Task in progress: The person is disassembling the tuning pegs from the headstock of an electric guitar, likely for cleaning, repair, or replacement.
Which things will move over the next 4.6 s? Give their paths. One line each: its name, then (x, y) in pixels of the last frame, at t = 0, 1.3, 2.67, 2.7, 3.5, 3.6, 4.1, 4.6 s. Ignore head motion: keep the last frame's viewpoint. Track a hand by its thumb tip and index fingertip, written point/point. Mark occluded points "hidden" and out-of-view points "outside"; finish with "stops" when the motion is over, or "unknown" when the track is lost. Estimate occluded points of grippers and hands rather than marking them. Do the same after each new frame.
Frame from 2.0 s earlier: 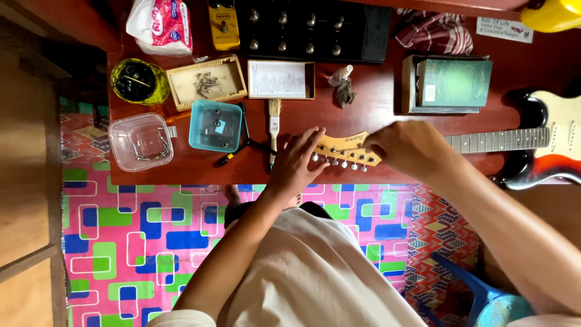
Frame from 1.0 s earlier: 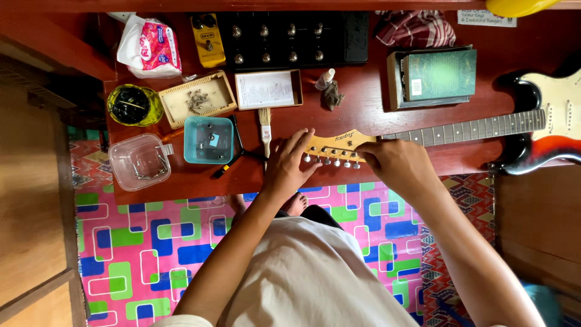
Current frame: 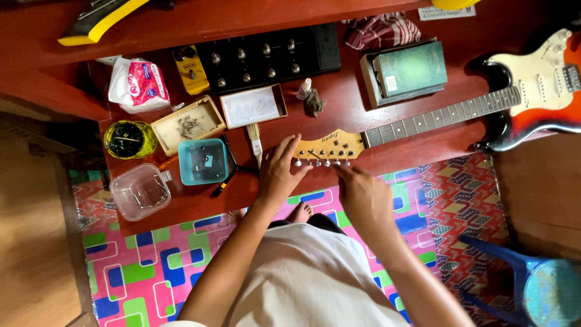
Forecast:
red-handled screwdriver: (325, 161) (315, 145) (115, 154) (114, 154) (111, 187) (141, 192) (339, 181) (326, 162)
sunburst electric guitar: (472, 109) (447, 122) outside outside outside outside (480, 85) (527, 78)
left hand: (312, 168)/(299, 135) (313, 167)/(299, 136) (109, 155)/(114, 131) (110, 156)/(115, 131) (82, 168)/(88, 145) (78, 169)/(87, 150) (285, 162)/(293, 141) (289, 155)/(286, 142)
right hand: (340, 177)/(331, 170) (328, 134)/(320, 132) (117, 176)/(123, 158) (116, 176)/(123, 158) (125, 222)/(116, 199) (156, 233)/(147, 206) (344, 194)/(341, 186) (337, 175)/(333, 172)

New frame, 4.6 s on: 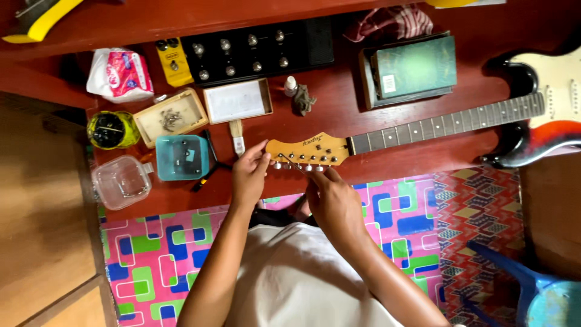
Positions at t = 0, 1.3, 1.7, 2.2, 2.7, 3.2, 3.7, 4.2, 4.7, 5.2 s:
red-handled screwdriver: (300, 169) (295, 160) (295, 177) (280, 180) (288, 153) (278, 154) (287, 156) (291, 168) (291, 176) (299, 171)
sunburst electric guitar: (490, 115) (474, 122) (481, 122) (479, 120) (474, 122) (480, 124) (482, 122) (483, 117) (485, 117) (488, 114)
right hand: (310, 184)/(307, 179) (312, 164)/(313, 164) (307, 189)/(304, 186) (286, 205)/(284, 185) (308, 137)/(309, 147) (285, 134)/(294, 142) (295, 139)/(302, 144) (318, 174)/(308, 179) (304, 192)/(300, 187) (317, 182)/(310, 180)

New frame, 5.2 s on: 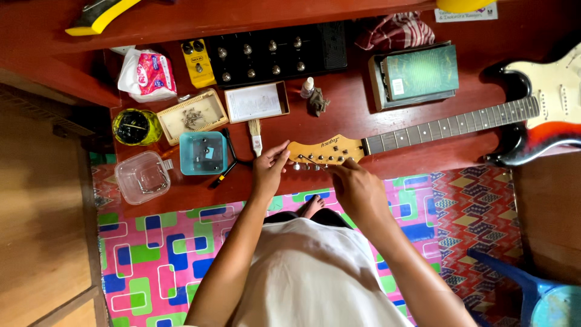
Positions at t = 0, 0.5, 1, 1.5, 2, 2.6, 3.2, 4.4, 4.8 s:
red-handled screwdriver: (318, 164) (294, 170) (258, 148) (270, 131) (261, 125) (262, 134) stops
small metal tuner nut: hidden hidden hidden hidden (229, 148) (317, 178) (346, 189) (336, 176) (337, 178)
left hand: (289, 153)/(287, 141) (243, 169)/(245, 155) (214, 155)/(211, 150) (207, 151)/(210, 148) (229, 154)/(226, 145) (318, 179)/(313, 168) (346, 190)/(334, 180) (336, 173)/(333, 169) (338, 175)/(338, 171)
right hand: (335, 175)/(327, 174) (315, 193)/(302, 178) (262, 174)/(261, 160) (266, 166)/(269, 142) (266, 164)/(264, 145) (315, 183)/(316, 176) (351, 195)/(350, 187) (337, 180)/(338, 172) (338, 184)/(339, 175)

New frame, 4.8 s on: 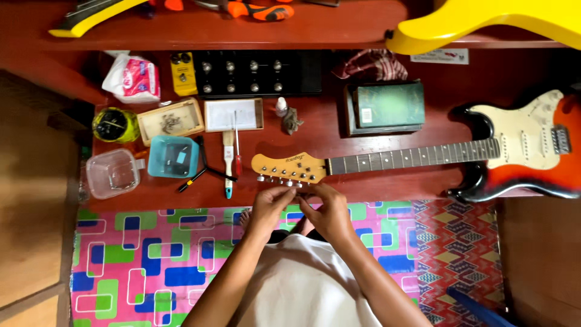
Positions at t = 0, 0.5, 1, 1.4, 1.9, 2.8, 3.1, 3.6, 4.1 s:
small metal tuner nut: (298, 193) (309, 174) (321, 179) hidden hidden hidden hidden hidden hidden
left hand: (299, 190)/(301, 188) (293, 171)/(297, 166) (292, 172)/(295, 170) (288, 172)/(290, 169) (278, 176)/(279, 169) (276, 178)/(279, 168) (259, 176)/(261, 153) (250, 186)/(249, 159) (223, 188)/(224, 176)
right hand: (297, 199)/(299, 191) (310, 181)/(311, 175) (324, 187)/(322, 180) (313, 186)/(312, 178) (295, 178)/(295, 167) (293, 175)/(293, 173) (290, 178)/(294, 172) (286, 175)/(293, 172) (287, 174)/(294, 173)

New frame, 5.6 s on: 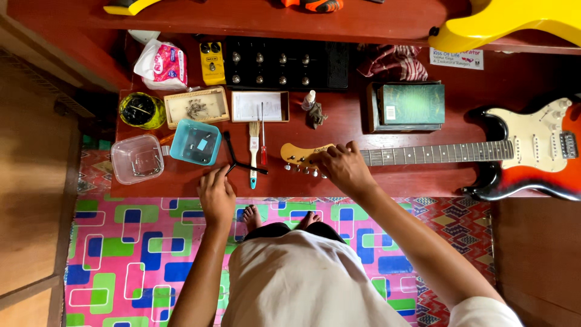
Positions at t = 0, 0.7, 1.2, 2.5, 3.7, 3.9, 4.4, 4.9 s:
sunburst electric guitar: (468, 152) (468, 152) (468, 152) (489, 153) (501, 150) (496, 148) (491, 152) (490, 149)
stack of books with green cover: (409, 105) (409, 105) (409, 105) (415, 110) (407, 143) (414, 140) stops
left hand: (225, 180)/(229, 167) (226, 180)/(230, 167) (228, 178)/(230, 166) (404, 115)/(399, 87) (399, 132)/(388, 122) (403, 163)/(404, 159) (400, 165)/(403, 162) (405, 181)/(405, 162)
right hand: (317, 163)/(320, 161) (315, 167)/(323, 161) (317, 163)/(326, 163) (411, 157)/(415, 152) (429, 171)/(441, 133) (432, 178)/(437, 144) (426, 184)/(435, 146) (421, 193)/(428, 151)

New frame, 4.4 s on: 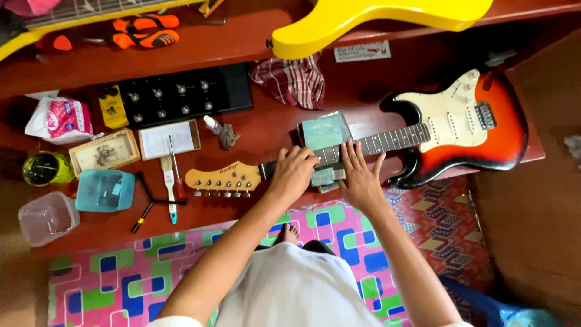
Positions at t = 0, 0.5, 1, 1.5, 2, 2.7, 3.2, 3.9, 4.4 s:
sunburst electric guitar: (395, 140) (392, 138) (391, 139) (390, 133) (388, 136) (385, 137) (379, 138) stops
left hand: (314, 169)/(316, 166) (318, 185)/(314, 167) (327, 189)/(332, 173) (326, 188)/(339, 174) (324, 191)/(323, 143) (326, 192)/(324, 147) (147, 222)/(137, 212) (134, 226)/(136, 217) (135, 225)/(137, 217)
right hand: (343, 184)/(342, 145) (341, 193)/(337, 150) (381, 186)/(436, 163) (378, 177)/(417, 163) (381, 175)/(418, 165) (383, 178)/(419, 167) (282, 200)/(276, 190) (217, 168)/(223, 171) (220, 168)/(228, 170)

